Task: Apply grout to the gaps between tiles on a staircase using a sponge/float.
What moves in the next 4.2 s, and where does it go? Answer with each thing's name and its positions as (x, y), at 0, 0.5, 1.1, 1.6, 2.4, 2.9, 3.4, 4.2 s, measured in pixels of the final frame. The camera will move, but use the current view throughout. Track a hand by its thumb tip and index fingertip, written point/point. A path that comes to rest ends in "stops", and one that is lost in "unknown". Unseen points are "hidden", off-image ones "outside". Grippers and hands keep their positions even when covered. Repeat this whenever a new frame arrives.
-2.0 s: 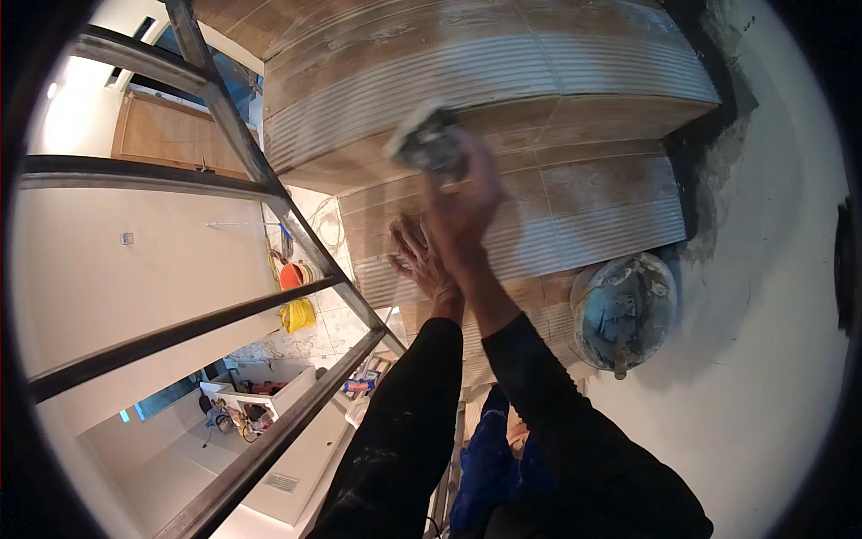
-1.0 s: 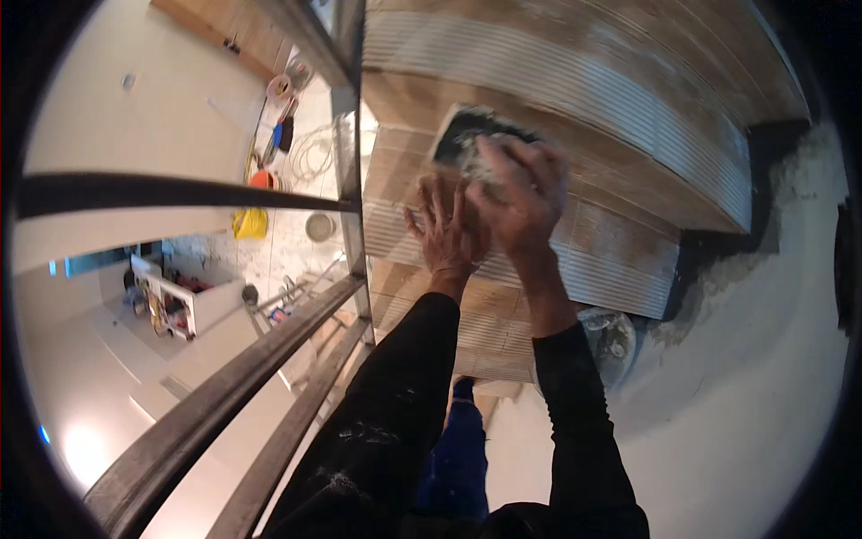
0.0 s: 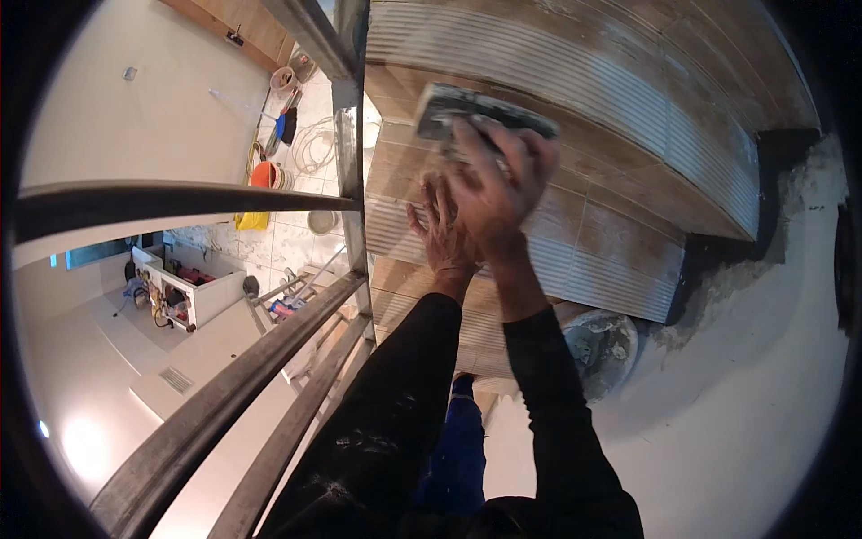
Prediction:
black rubber grout float: (485, 124) (578, 140) (524, 155) (452, 136) (571, 335) (567, 337) (640, 335) outside
right hand: (458, 154)/(463, 120) (537, 156)/(577, 139) (505, 176)/(515, 147) (440, 169)/(473, 132) (570, 330)/(577, 327) (578, 345)/(574, 334) (664, 346)/(653, 314) outside

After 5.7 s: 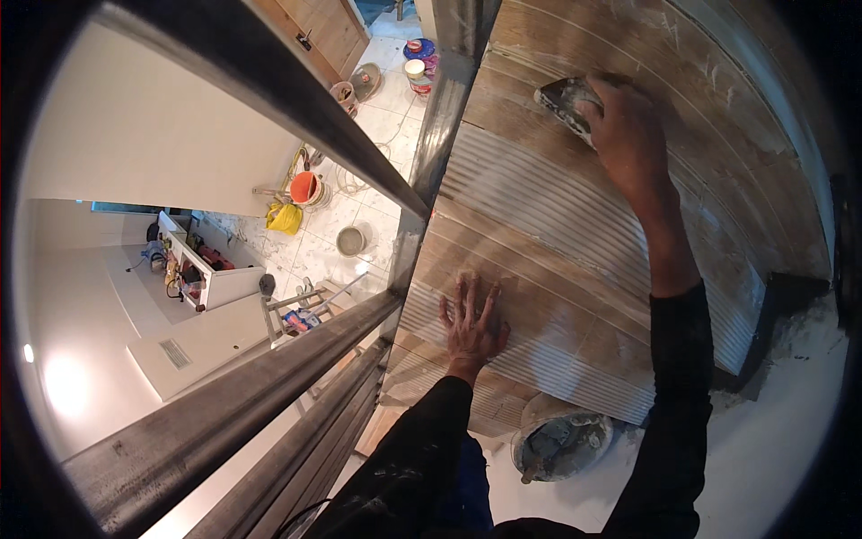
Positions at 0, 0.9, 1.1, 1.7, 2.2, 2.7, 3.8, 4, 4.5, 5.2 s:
black rubber grout float: (576, 108) (609, 135) (682, 188) (547, 466) (536, 418) (547, 427) (692, 266) (678, 115) outside (608, 7)
left hand: (504, 323)/(498, 282) (502, 322)/(496, 281) (507, 321)/(502, 281) (505, 306)/(501, 271) (497, 301)/(492, 268) (496, 303)/(493, 271) (493, 315)/(485, 277) (506, 319)/(500, 279) stops
right hand: (570, 94)/(580, 86) (614, 128)/(622, 102) (689, 188)/(700, 159) (564, 459)/(558, 456) (546, 408)/(543, 407) (560, 422)/(553, 419) (674, 302)/(687, 278) (662, 156)/(654, 122) (597, 14)/outside (601, 34)/outside

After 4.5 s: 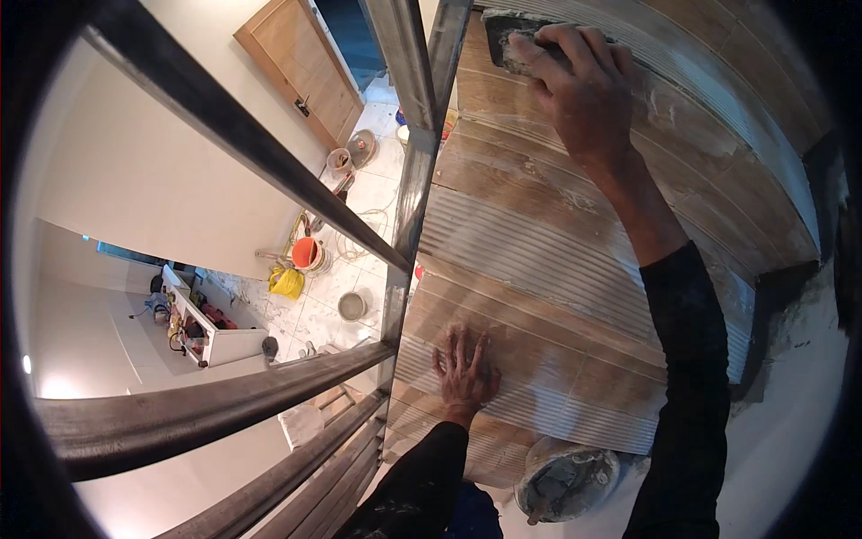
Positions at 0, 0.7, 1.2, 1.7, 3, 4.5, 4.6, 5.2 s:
black rubber grout float: (541, 46) (544, 62) (511, 136) (544, 165) (509, 148) (605, 185) (627, 191) (710, 246)
right hand: (538, 70)/(520, 43) (543, 89)/(539, 40) (517, 154)/(509, 114) (542, 156)/(544, 132) (524, 149)/(522, 123) (622, 191)/(624, 162) (634, 193)/(637, 166) (720, 240)/(725, 222)

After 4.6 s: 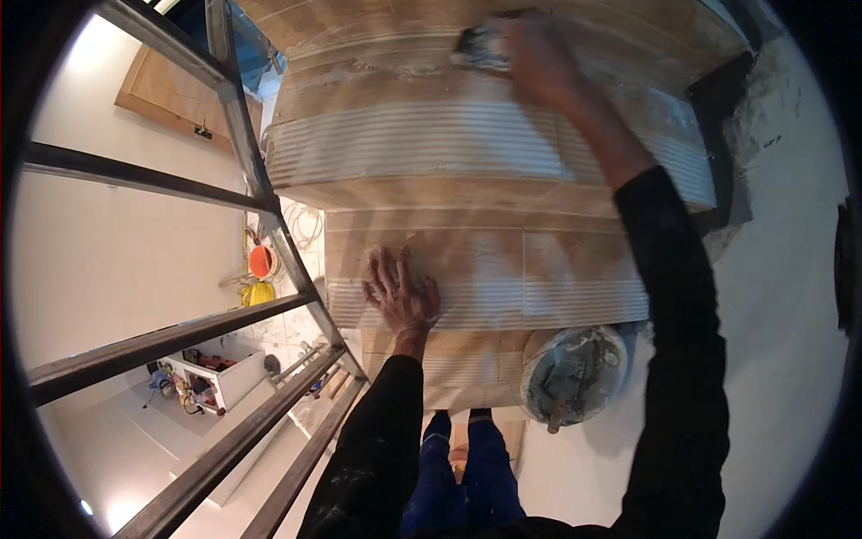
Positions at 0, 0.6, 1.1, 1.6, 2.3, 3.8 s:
black rubber grout float: (488, 49) (615, 73) (554, 113) (576, 68) (500, 88) (559, 372)
right hand: (494, 46)/(488, 22) (622, 62)/(621, 46) (566, 102)/(558, 74) (582, 59)/(574, 39) (516, 81)/(524, 56) (559, 352)/(558, 357)

